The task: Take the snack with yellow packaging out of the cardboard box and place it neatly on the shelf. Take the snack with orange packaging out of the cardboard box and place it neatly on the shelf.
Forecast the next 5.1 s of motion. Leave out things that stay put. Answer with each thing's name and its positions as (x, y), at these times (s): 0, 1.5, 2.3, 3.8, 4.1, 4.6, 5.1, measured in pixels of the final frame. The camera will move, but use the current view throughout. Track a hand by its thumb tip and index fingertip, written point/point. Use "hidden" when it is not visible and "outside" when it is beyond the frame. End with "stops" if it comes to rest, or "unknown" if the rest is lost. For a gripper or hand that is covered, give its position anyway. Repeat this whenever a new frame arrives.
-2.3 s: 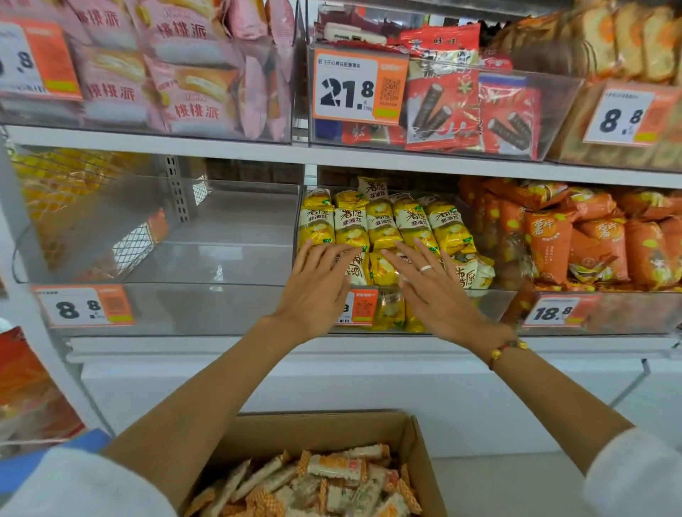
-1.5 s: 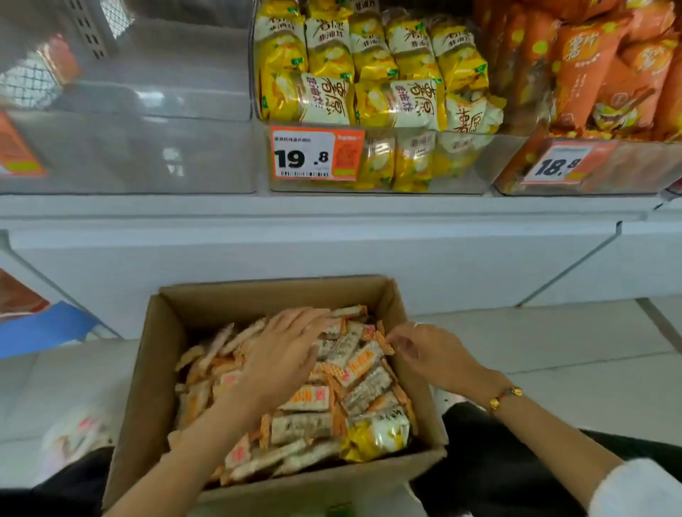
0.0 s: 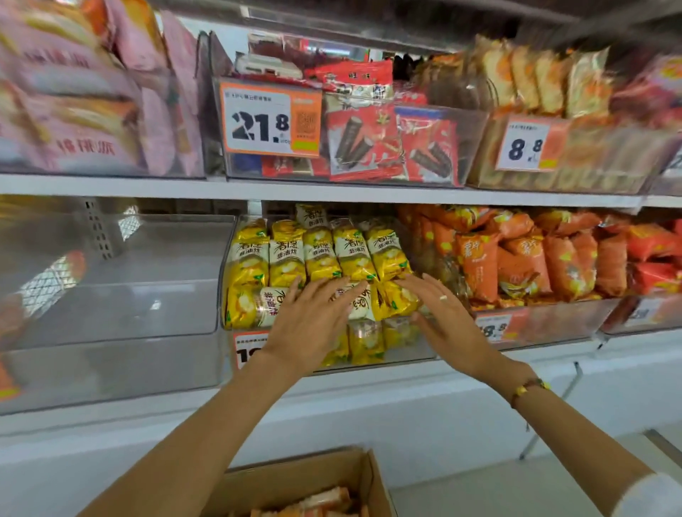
yellow snack bag: (403, 295) (417, 291) stops
bunch of orange snack bars: hidden hidden hidden outside outside outside (69, 399)
left hand: (348, 303)/(365, 274) (293, 316)/(290, 287) outside outside (158, 501)/outside outside/(152, 499) outside/(2, 341)
right hand: (409, 307)/(396, 280) (337, 314)/(337, 286) outside outside outside outside/(156, 493) (60, 447)/(76, 364)

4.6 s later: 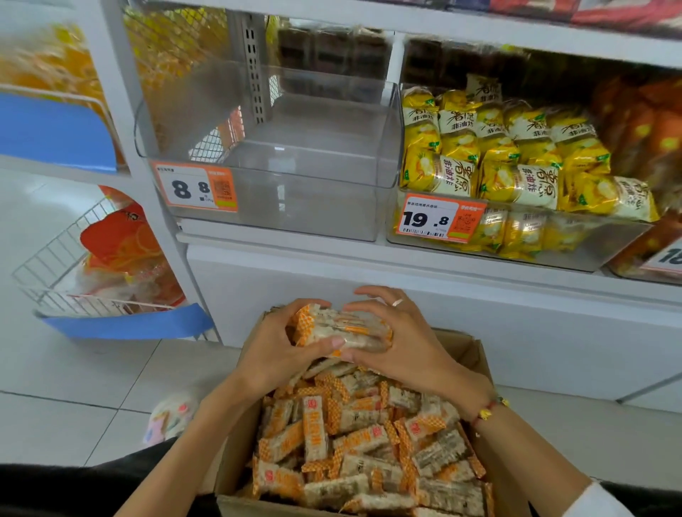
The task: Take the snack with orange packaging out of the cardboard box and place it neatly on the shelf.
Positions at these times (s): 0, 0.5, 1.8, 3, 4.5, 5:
bunch of orange snack bars: (341, 328) (322, 218) (269, 151) (264, 145) (254, 139) (254, 139)
left hand: (347, 340)/(333, 306) (272, 185)/(256, 150) (147, 124)/(95, 76) (171, 127)/(135, 72) (311, 369)/(303, 348) (337, 367)/(340, 351)
right hand: (340, 349)/(337, 302) (302, 238)/(307, 181) (262, 147)/(251, 119) (257, 132)/(243, 119) (367, 389)/(351, 367) (373, 348)/(362, 337)

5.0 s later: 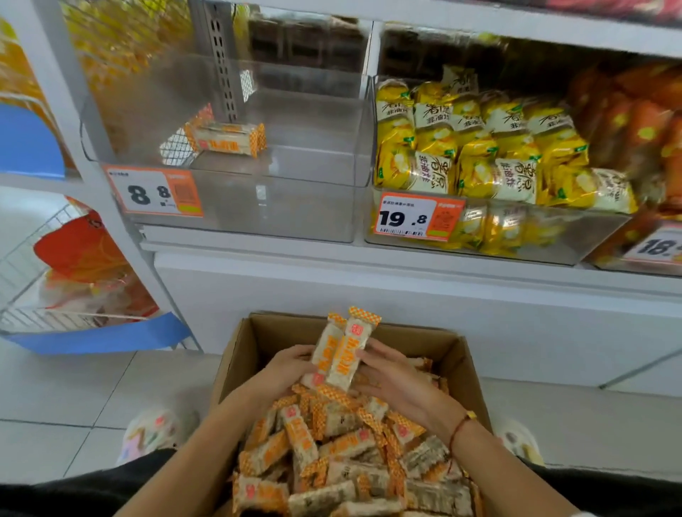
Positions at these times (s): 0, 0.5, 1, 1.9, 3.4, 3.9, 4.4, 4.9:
bunch of orange snack bars: (343, 348) (320, 357) (303, 347) (305, 248) (211, 148) (208, 149) (211, 150) (217, 150)
left hand: (319, 373)/(322, 356) (323, 362)/(318, 358) (307, 348)/(308, 344) (303, 236)/(308, 223) (117, 127)/(47, 82) (117, 128)/(47, 79) (113, 128)/(49, 82) (183, 136)/(189, 129)
right hand: (354, 353)/(343, 342) (370, 355)/(357, 353) (368, 364)/(376, 365) (305, 267)/(311, 226) (221, 163)/(217, 131) (222, 152)/(212, 141) (216, 142)/(212, 127) (275, 193)/(258, 176)

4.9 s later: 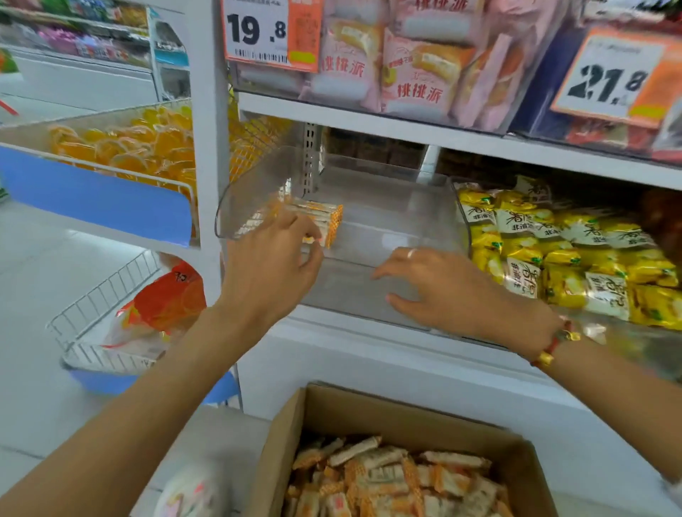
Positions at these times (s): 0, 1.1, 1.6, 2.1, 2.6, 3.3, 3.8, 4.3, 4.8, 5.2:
bunch of orange snack bars: hidden hidden (414, 437) (419, 417) (403, 369) (304, 226) (289, 236) (288, 237) (287, 239) (281, 240)
left hand: (314, 232)/(315, 224) outside (358, 417)/(347, 416) (406, 397)/(419, 407) (423, 340)/(407, 330) (234, 227)/(204, 188) (245, 226)/(208, 187) stops
right hand: (380, 286)/(362, 267) outside/(387, 490) (411, 439)/(409, 426) (425, 406)/(421, 395) (405, 398)/(414, 322) (312, 245)/(306, 202) (300, 249)/(291, 217) (294, 243)/(287, 227) (287, 238)/(286, 232) (295, 243)/(285, 242)

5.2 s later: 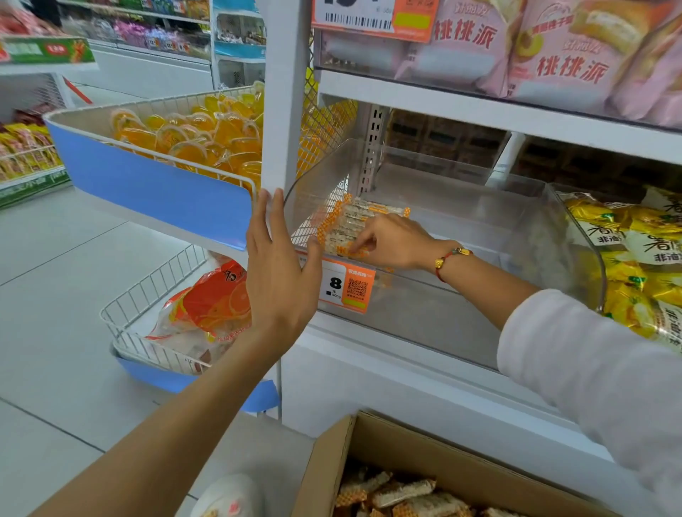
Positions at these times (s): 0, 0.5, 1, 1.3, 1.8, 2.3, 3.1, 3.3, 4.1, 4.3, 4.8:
bunch of orange snack bars: (343, 247) (346, 248) (350, 250) (349, 249) (348, 250) (344, 246) (346, 247) (347, 245) (351, 251) (354, 256) (354, 256)
left hand: (314, 231)/(275, 182) (316, 229)/(276, 183) (316, 228)/(276, 183) (316, 229)/(276, 183) (317, 229)/(277, 182) (318, 229)/(278, 183) (317, 230)/(276, 183) (319, 231)/(277, 183) (316, 229)/(276, 183) (313, 228)/(275, 187) (446, 354)/(447, 348)
right hand: (359, 252)/(347, 250) (358, 250)/(346, 237) (356, 249)/(347, 235) (355, 249)/(346, 239) (355, 249)/(351, 242) (364, 259)/(349, 256) (357, 254)/(345, 236) (355, 256)/(346, 236) (351, 248)/(351, 233) (365, 239)/(361, 230) (493, 413)/(474, 398)

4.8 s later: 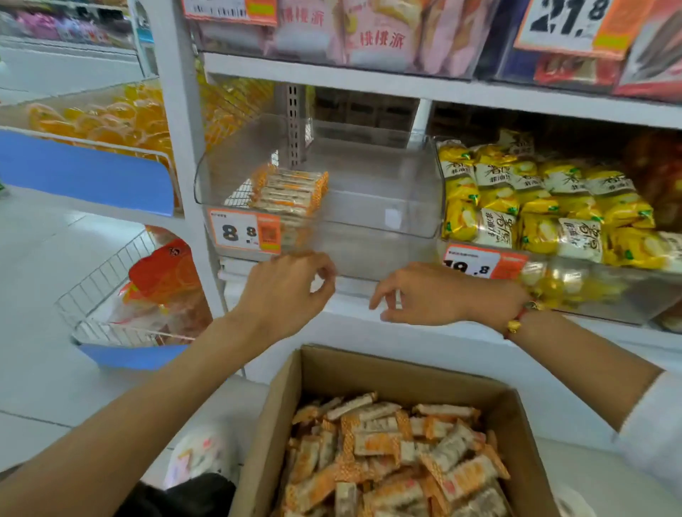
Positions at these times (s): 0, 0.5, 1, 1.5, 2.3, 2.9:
bunch of orange snack bars: hidden (378, 417) (376, 418) (367, 363) (282, 159) (275, 184)
left hand: (330, 266)/(335, 264) (340, 415)/(346, 402) (365, 410)/(362, 399) (351, 348)/(358, 349) (265, 148)/(269, 141) (260, 190)/(264, 159)
right hand: (375, 307)/(365, 301) (409, 431)/(401, 416) (385, 449)/(381, 425) (388, 383)/(379, 348) (303, 176)/(294, 140) (289, 192)/(285, 164)

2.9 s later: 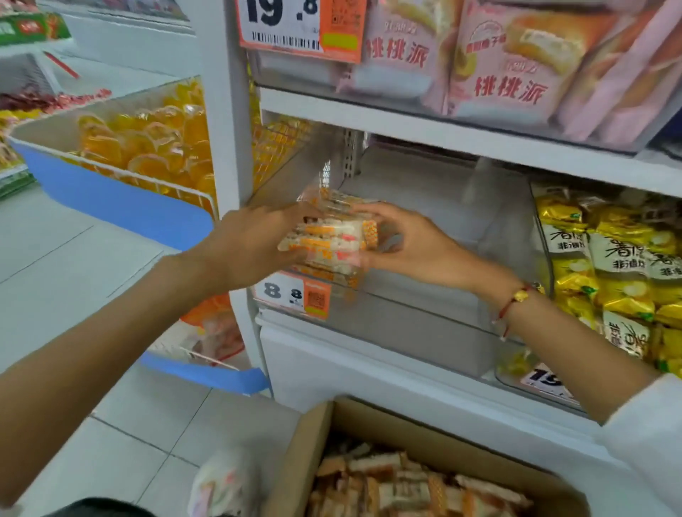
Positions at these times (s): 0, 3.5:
bunch of orange snack bars: (330, 242) (345, 238)
right hand: (347, 261)/(344, 215) (375, 241)/(373, 234)

